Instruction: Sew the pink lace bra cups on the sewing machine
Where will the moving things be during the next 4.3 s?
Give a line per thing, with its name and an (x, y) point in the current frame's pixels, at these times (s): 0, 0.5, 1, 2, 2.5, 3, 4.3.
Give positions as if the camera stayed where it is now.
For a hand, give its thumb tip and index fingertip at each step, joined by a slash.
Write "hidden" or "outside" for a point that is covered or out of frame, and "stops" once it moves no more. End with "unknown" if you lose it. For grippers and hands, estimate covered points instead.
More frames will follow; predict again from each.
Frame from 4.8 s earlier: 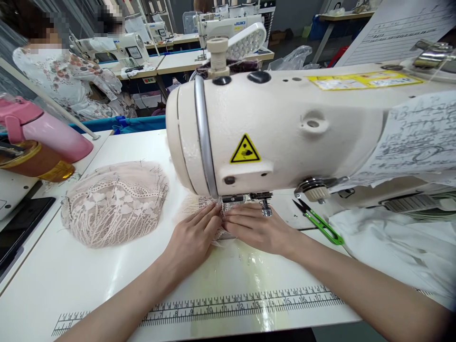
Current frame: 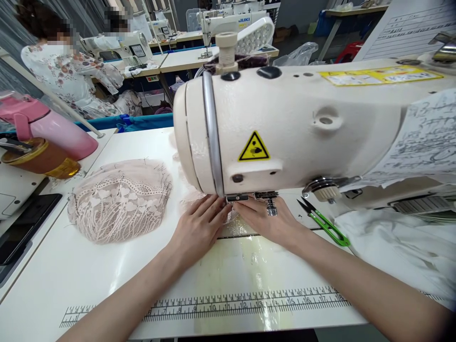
pink lace bra cup: (209, 201) (207, 200) (206, 200) (204, 199) (206, 198) (205, 198) (202, 195)
left hand: (223, 219)/(232, 206) (216, 220)/(227, 214) (216, 220)/(230, 207) (223, 223)/(230, 205) (223, 221)/(230, 203) (225, 222)/(232, 207) (221, 220)/(226, 202)

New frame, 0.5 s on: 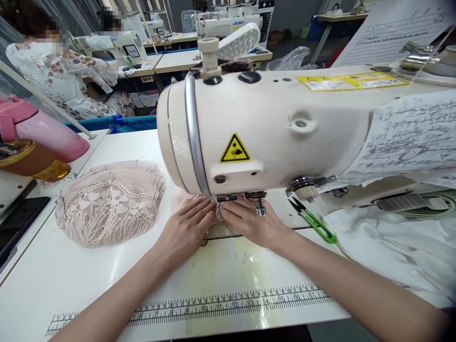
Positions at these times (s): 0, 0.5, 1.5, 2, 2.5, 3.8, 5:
left hand: (208, 220)/(219, 214) (208, 221)/(222, 208) (215, 224)/(222, 205) (215, 222)/(222, 204) (217, 223)/(225, 208) (213, 220)/(218, 202) (212, 220)/(218, 200)

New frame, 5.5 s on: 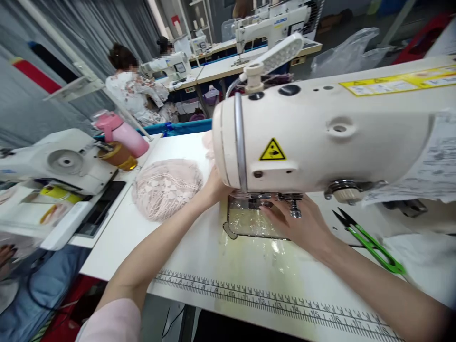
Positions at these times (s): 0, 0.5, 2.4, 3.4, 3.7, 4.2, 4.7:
pink lace bra cup: (220, 182) (215, 172) hidden hidden hidden hidden hidden
pink lace bra cup: (167, 189) (165, 188) (235, 216) (235, 221) (237, 213) (241, 213) (237, 211)

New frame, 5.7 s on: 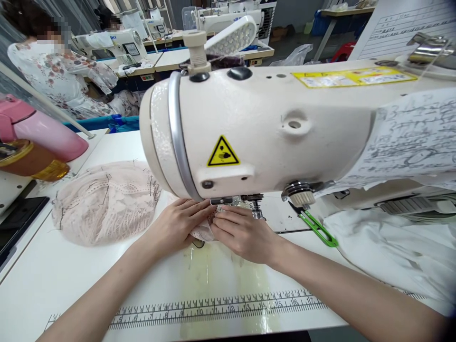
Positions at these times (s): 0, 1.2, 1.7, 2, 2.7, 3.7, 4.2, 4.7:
pink lace bra cup: (197, 215) (200, 211) (200, 209) (196, 208) (193, 205) (196, 204) (195, 204) (191, 203)
left hand: (190, 224)/(219, 207) (209, 225)/(218, 204) (212, 222)/(219, 203) (207, 226)/(223, 213) (204, 222)/(217, 209) (213, 222)/(218, 206) (212, 219)/(221, 208) (206, 216)/(209, 218)
right hand: (219, 225)/(213, 226) (237, 212)/(222, 214) (240, 213)/(224, 208) (239, 213)/(225, 211) (225, 217)/(218, 221) (242, 211)/(223, 207) unknown

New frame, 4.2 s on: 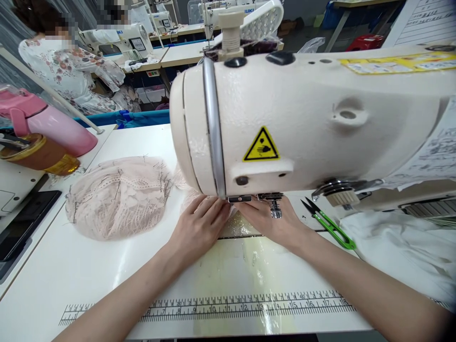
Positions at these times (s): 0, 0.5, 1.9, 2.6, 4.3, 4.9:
pink lace bra cup: (206, 201) (202, 201) (210, 216) (207, 218) (205, 203) (201, 198)
left hand: (224, 217)/(232, 207) (218, 214)/(220, 217) (223, 242)/(235, 208) (218, 234)/(231, 207) (222, 225)/(233, 216) (219, 219)/(225, 217)

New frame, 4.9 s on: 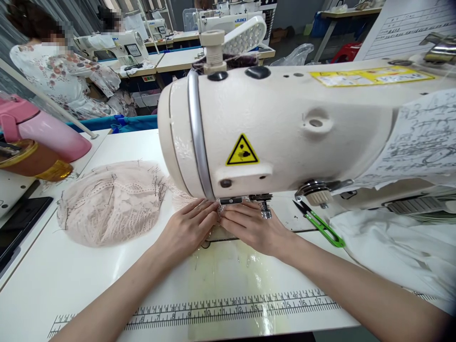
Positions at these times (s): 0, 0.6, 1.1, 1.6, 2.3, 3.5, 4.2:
pink lace bra cup: (196, 200) (195, 198) (194, 196) (193, 196) (190, 196) (186, 186) (186, 186)
left hand: (213, 221)/(219, 219) (215, 221)/(225, 207) (219, 220)/(227, 207) (221, 223)/(226, 211) (222, 222)/(222, 204) (152, 202)/(149, 203) (137, 208)/(142, 209)
right hand: (231, 220)/(221, 223) (244, 212)/(228, 212) unknown

